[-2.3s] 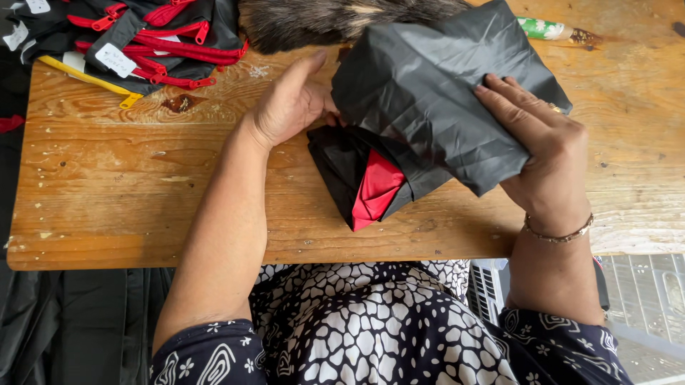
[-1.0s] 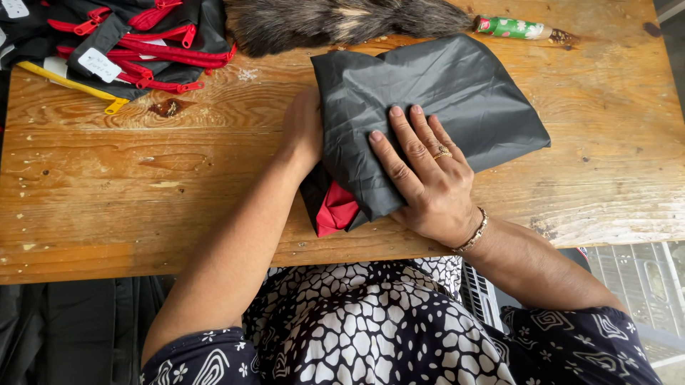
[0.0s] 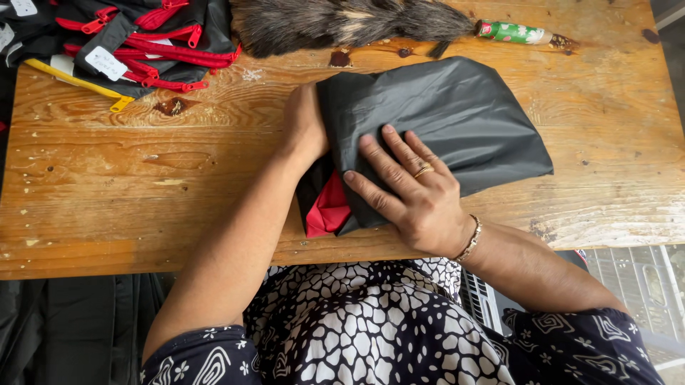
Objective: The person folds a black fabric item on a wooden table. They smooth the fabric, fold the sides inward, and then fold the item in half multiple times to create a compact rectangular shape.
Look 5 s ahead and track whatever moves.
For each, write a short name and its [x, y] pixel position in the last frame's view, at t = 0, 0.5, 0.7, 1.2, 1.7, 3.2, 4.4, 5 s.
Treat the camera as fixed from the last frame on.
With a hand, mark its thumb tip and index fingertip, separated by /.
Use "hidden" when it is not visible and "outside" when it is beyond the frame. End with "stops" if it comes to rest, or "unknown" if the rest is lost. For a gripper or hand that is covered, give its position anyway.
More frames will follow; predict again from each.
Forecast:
black fabric item with red lining: [420, 139] [422, 142] [424, 143] [419, 141] [418, 143] [419, 135] [431, 129] [422, 133]
left hand: [339, 90]/[341, 96] [337, 82]/[331, 88] [314, 73]/[334, 88] [330, 85]/[335, 92] [279, 158]/[279, 171] [313, 152]/[284, 119] [358, 159]/[355, 104] [277, 144]/[275, 149]
right hand: [380, 193]/[348, 174] [366, 201]/[336, 172] [358, 207]/[333, 169] [333, 222]/[326, 174] [339, 216]/[335, 165] [338, 211]/[343, 151] [376, 173]/[345, 143] [380, 174]/[347, 149]

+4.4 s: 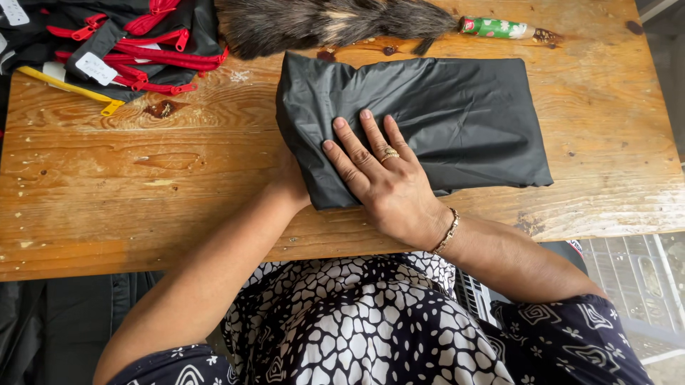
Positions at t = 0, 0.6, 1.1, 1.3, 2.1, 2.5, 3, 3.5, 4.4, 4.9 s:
black fabric item with red lining: [412, 128] [401, 132] [404, 133] [404, 132] [371, 132] [370, 130] [367, 137] [355, 160] [356, 169] [367, 169]
left hand: [344, 159]/[340, 106] [264, 147]/[262, 152] [341, 81]/[319, 121] [329, 80]/[326, 108] [298, 87]/[298, 94] [293, 87]/[295, 93] [293, 88]/[288, 90] [272, 129]/[273, 129] [281, 160]/[291, 157] [280, 154]/[278, 150]
right hand: [357, 172]/[327, 143] [363, 174]/[329, 150] [347, 181]/[317, 157] [342, 195]/[313, 157] [461, 173]/[458, 109] [465, 158]/[482, 103] [474, 174]/[470, 125] [477, 184]/[459, 138] [407, 140]/[424, 82] [446, 114]/[462, 70]

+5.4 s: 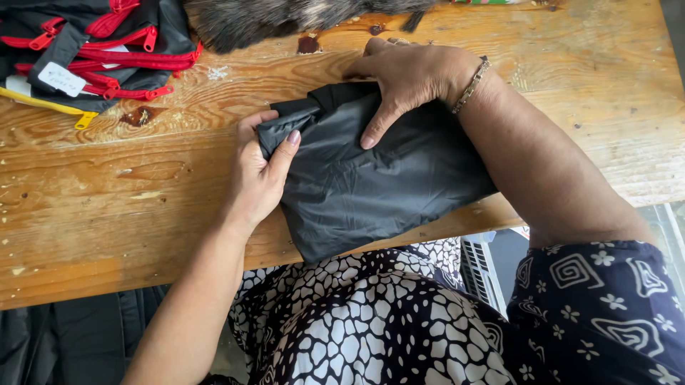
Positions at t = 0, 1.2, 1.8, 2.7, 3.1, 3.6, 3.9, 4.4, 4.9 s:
black fabric item with red lining: [375, 166] [389, 109] [382, 105] [382, 106] [381, 106] [384, 107] [385, 104] [378, 109] [372, 112]
left hand: [293, 137]/[280, 120] [310, 180]/[317, 190] [285, 193]/[281, 203] [288, 141]/[271, 151] [278, 139]/[262, 158] [288, 110]/[276, 131] [298, 122]/[251, 104] [275, 110]/[272, 113] [315, 122]/[259, 113]
right hand: [367, 150]/[344, 73] [406, 188]/[391, 157] [360, 190]/[367, 101] [360, 186]/[363, 106] [356, 187]/[358, 110] [336, 183]/[345, 111] [334, 189]/[347, 114] [328, 195]/[335, 125] [363, 192]/[333, 115]

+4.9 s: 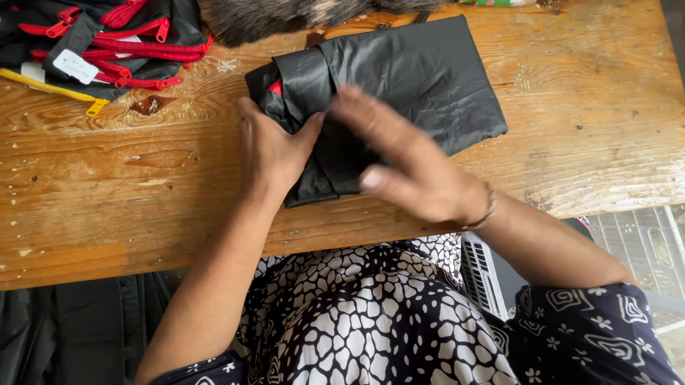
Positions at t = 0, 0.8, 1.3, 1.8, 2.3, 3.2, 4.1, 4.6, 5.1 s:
black fabric item with red lining: [375, 107] [381, 109] [384, 112] [371, 119] [374, 109] [317, 112] [357, 73] [359, 70] [378, 81]
left hand: [318, 115]/[264, 105] [335, 95]/[265, 47] [323, 94]/[277, 15] [309, 99]/[270, 25] [316, 96]/[265, 35] [306, 81]/[275, 50] [368, 89]/[327, 35] [322, 49]/[319, 69] [347, 82]/[342, 48]
right hand: [364, 178]/[336, 104] [375, 48]/[355, 22] [361, 73]/[354, 45] [446, 65]/[483, 26] [442, 99]/[450, 62] [328, 107]/[319, 70] [404, 89]/[393, 18] [404, 72]/[390, 29] [436, 75]/[431, 11]

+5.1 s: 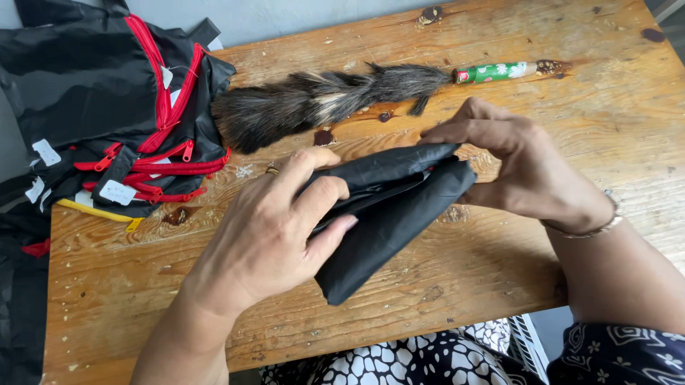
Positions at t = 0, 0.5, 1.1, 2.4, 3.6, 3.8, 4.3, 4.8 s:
black fabric item with red lining: [380, 209] [378, 182] [395, 164] [399, 169] [403, 182] [397, 200] [374, 202] [399, 227]
left hand: [350, 216]/[341, 194] [331, 173]/[321, 168] [357, 224]/[349, 177] [375, 214]/[360, 169] [389, 229]/[357, 191] [374, 207]/[344, 184] [330, 141]/[313, 122] [380, 180]/[371, 165]
right hand: [437, 190]/[424, 137] [442, 167]/[427, 118] [452, 168]/[462, 52] [435, 193]/[429, 120] [442, 206]/[447, 166] [439, 213]/[458, 171] [397, 172]/[405, 146] [408, 199]/[400, 142]

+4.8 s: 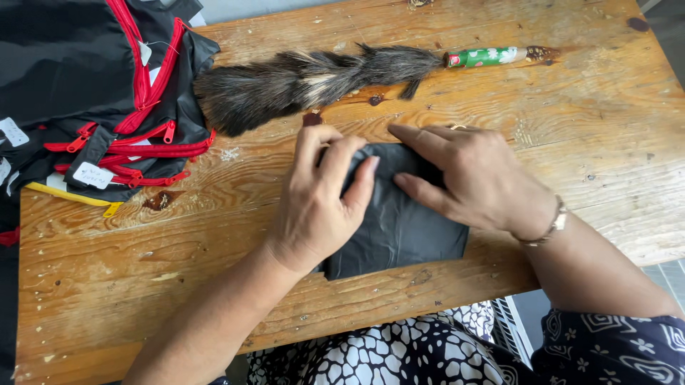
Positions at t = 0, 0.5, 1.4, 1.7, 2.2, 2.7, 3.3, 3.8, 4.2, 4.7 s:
black fabric item with red lining: [391, 209] [407, 214] [376, 114] [364, 106] [351, 109] [362, 157] [368, 166] [367, 177] [375, 188] [385, 170]
left hand: [372, 159]/[363, 144] [412, 234]/[377, 171] [361, 161]/[317, 107] [352, 161]/[309, 99] [330, 186]/[328, 118] [333, 173]/[356, 120] [348, 179]/[348, 122] [318, 172]/[341, 143] [325, 190]/[358, 165] [387, 259]/[373, 182]
right hand: [400, 181]/[392, 123] [432, 231]/[410, 171] [381, 175]/[396, 100] [382, 155]/[381, 111] [386, 169]/[389, 156] [406, 175]/[383, 179] [387, 191]/[381, 166] [391, 201]/[369, 175] [399, 208]/[387, 184] [397, 185]/[396, 157]

